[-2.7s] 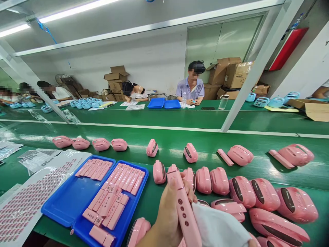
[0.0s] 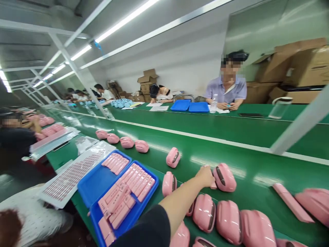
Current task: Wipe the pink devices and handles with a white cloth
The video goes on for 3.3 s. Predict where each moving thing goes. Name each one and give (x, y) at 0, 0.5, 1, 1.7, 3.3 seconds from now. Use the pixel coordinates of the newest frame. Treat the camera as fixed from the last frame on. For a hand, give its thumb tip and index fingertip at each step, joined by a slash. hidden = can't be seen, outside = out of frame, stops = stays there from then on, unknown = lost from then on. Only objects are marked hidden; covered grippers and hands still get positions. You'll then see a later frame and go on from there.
white cloth: hidden hidden (168, 222) outside outside
pink stick handle with buttons: (212, 180) (193, 179) stops
pink stick handle with buttons: hidden hidden (135, 232) outside outside
left hand: (213, 176)/(211, 170) (121, 198)/(120, 194) (120, 201)/(150, 205) (146, 231)/(161, 232) (158, 208)/outside

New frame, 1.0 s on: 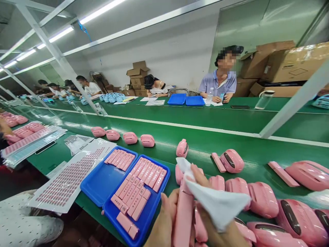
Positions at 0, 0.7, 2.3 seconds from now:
white cloth: (213, 199) (245, 232) (255, 228)
pink stick handle with buttons: (184, 213) (213, 241) (216, 227)
left hand: (162, 188)/(188, 189) (204, 208)/(213, 208) (202, 189)/(231, 228)
right hand: (189, 207)/(184, 187) (227, 226)/(219, 189) (238, 234)/(232, 204)

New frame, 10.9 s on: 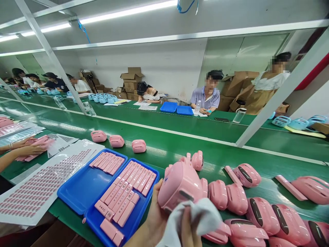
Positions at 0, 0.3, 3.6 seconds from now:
white cloth: (191, 221) (217, 192) hidden
pink speaker with carry handle: (180, 187) (185, 195) (164, 150)
left hand: (166, 176)/(187, 183) (170, 185)/(186, 187) (161, 187)/(172, 202)
right hand: (174, 229)/(181, 208) (207, 197)/(206, 178) unknown

